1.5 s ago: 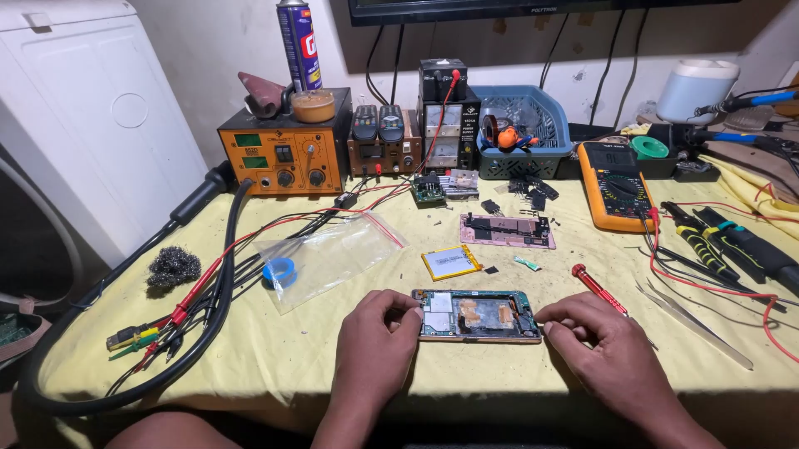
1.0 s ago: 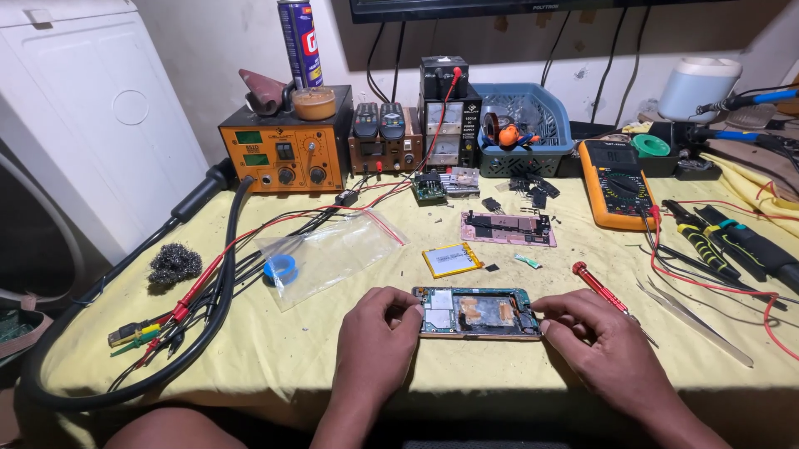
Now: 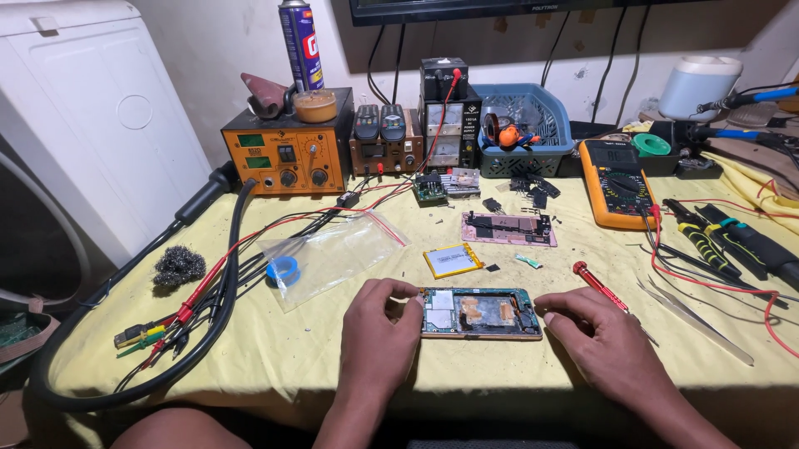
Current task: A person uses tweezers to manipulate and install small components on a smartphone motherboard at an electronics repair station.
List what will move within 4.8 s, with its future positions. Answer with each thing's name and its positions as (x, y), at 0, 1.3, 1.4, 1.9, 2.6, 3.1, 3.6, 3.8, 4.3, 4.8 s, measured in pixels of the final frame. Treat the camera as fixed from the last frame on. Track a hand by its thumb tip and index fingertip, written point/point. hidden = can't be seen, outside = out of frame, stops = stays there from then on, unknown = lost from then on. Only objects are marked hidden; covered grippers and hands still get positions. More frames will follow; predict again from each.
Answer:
green smartphone motherboard: (474, 306) (518, 291) (519, 292) (519, 291) (518, 295) (517, 298) (519, 299) (520, 299) (516, 301) (472, 305)
left hand: (413, 299)/(421, 300) (497, 284)/(517, 276) (498, 284)/(517, 277) (494, 284)/(517, 278) (482, 287)/(516, 281) (482, 288)/(513, 281) (483, 290)/(511, 274) (485, 292)/(511, 276) (504, 307)/(507, 294) (426, 288)/(437, 277)
right hand: (548, 317)/(534, 308) (543, 326)/(532, 315) (542, 327)/(530, 316) (537, 324)/(527, 308) (520, 362)/(506, 316) (514, 367)/(501, 319) (513, 363)/(503, 317) (518, 356)/(503, 317) (551, 310)/(538, 299) (517, 288)/(506, 279)

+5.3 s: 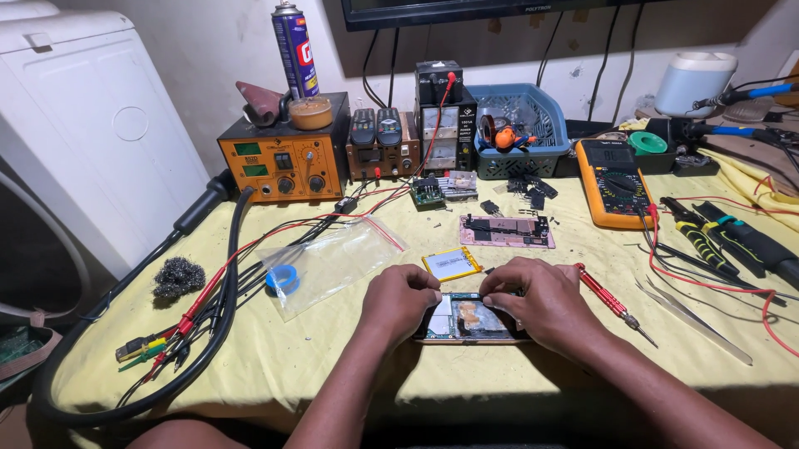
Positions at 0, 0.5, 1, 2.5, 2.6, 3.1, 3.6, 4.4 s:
green smartphone motherboard: (462, 304) (459, 303) (458, 304) (440, 315) stops
left hand: (434, 298)/(438, 288) (439, 290)/(440, 289) (446, 290)/(442, 290) (431, 309)/(432, 282) (431, 308)/(432, 282) (407, 298)/(412, 282) (417, 300)/(420, 287) (417, 301)/(419, 286)
right hand: (490, 298)/(480, 295) (483, 299)/(471, 290) (479, 300)/(469, 292) (465, 311)/(448, 297) (465, 311)/(447, 297) (465, 302)/(444, 290) (464, 307)/(436, 291) (467, 306)/(435, 296)

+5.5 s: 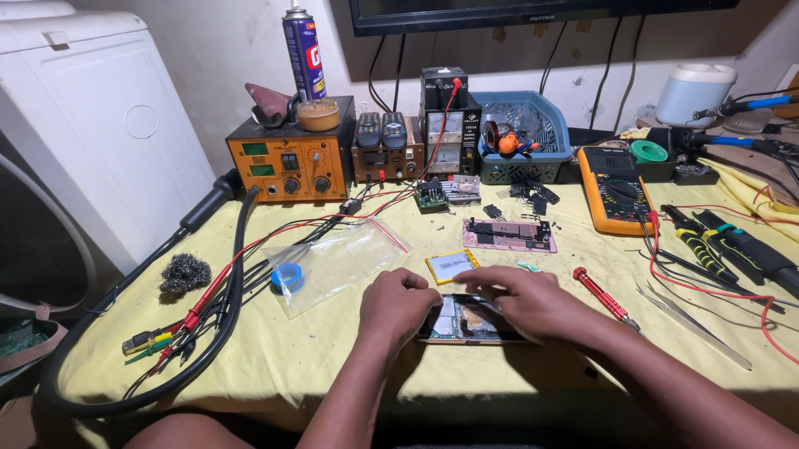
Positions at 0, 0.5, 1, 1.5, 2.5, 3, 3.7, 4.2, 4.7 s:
green smartphone motherboard: (452, 309) (465, 307) (466, 305) (516, 309) (457, 309) stops
left hand: (429, 303)/(427, 291) (443, 304)/(425, 289) (446, 296)/(428, 290) (516, 325)/(511, 318) (516, 345)/(525, 319) (517, 338)/(529, 320) (529, 344)/(531, 337) (527, 348)/(532, 329) (531, 346)/(533, 330)
right hand: (491, 293)/(462, 277) (538, 285)/(510, 273) (562, 320)/(538, 325) (563, 326)/(538, 328) (566, 325)/(539, 329) (564, 324)/(539, 325) (565, 324)/(540, 326) (561, 327)/(531, 323) (557, 328)/(529, 323)

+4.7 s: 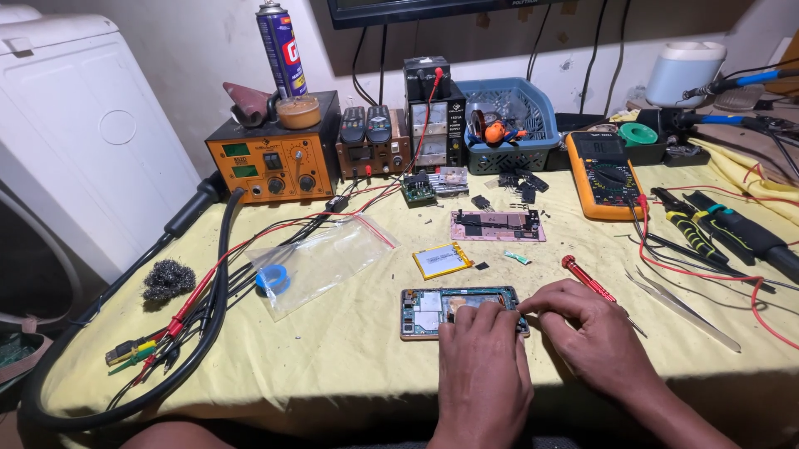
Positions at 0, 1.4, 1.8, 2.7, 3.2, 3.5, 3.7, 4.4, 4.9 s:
right hand: (547, 317)/(519, 314) (546, 307)/(522, 298) (545, 314)/(519, 305) (548, 317)/(517, 305) (540, 311)/(513, 291) (539, 311)/(514, 296) (540, 310)/(516, 299) (542, 316)/(517, 309) (536, 310)/(515, 303)

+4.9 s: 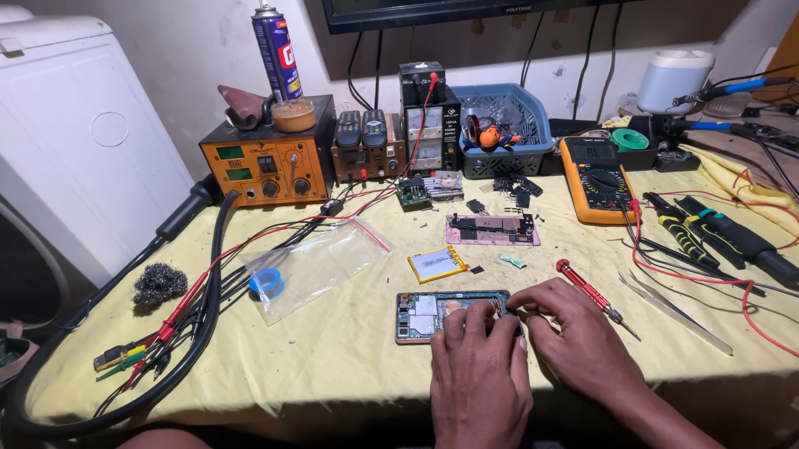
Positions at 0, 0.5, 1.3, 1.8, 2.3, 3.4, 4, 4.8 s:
left hand: (520, 344)/(516, 329) (511, 342)/(507, 327) (510, 343)/(510, 328) (510, 343)/(508, 327) (510, 334)/(500, 323) (515, 318)/(495, 314) (515, 321)/(496, 316) (516, 321)/(498, 319)
right hand: (531, 314)/(510, 307) (527, 312)/(521, 308) (514, 322)/(522, 316) (516, 320)/(522, 315) (539, 312)/(530, 311) (538, 288)/(519, 276) (525, 290)/(507, 291) (530, 289)/(507, 290)

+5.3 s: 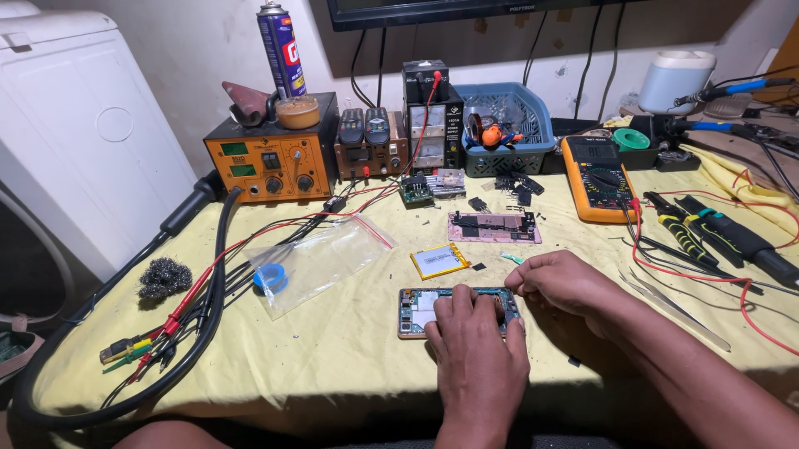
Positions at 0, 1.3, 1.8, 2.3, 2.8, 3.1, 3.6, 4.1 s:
left hand: (517, 320)/(498, 319) (499, 328)/(494, 314) (498, 328)/(494, 315) (532, 326)/(497, 312) (497, 318)/(496, 307) (501, 319)/(498, 309) (502, 318)/(500, 307) (507, 322)/(507, 309)
right hand: (526, 282)/(508, 290) (524, 284)/(503, 290) (535, 289)/(511, 290) (557, 303)/(542, 303) (532, 323)/(526, 322) (513, 321)/(518, 319) (517, 301)/(508, 298) (511, 295)/(504, 286)

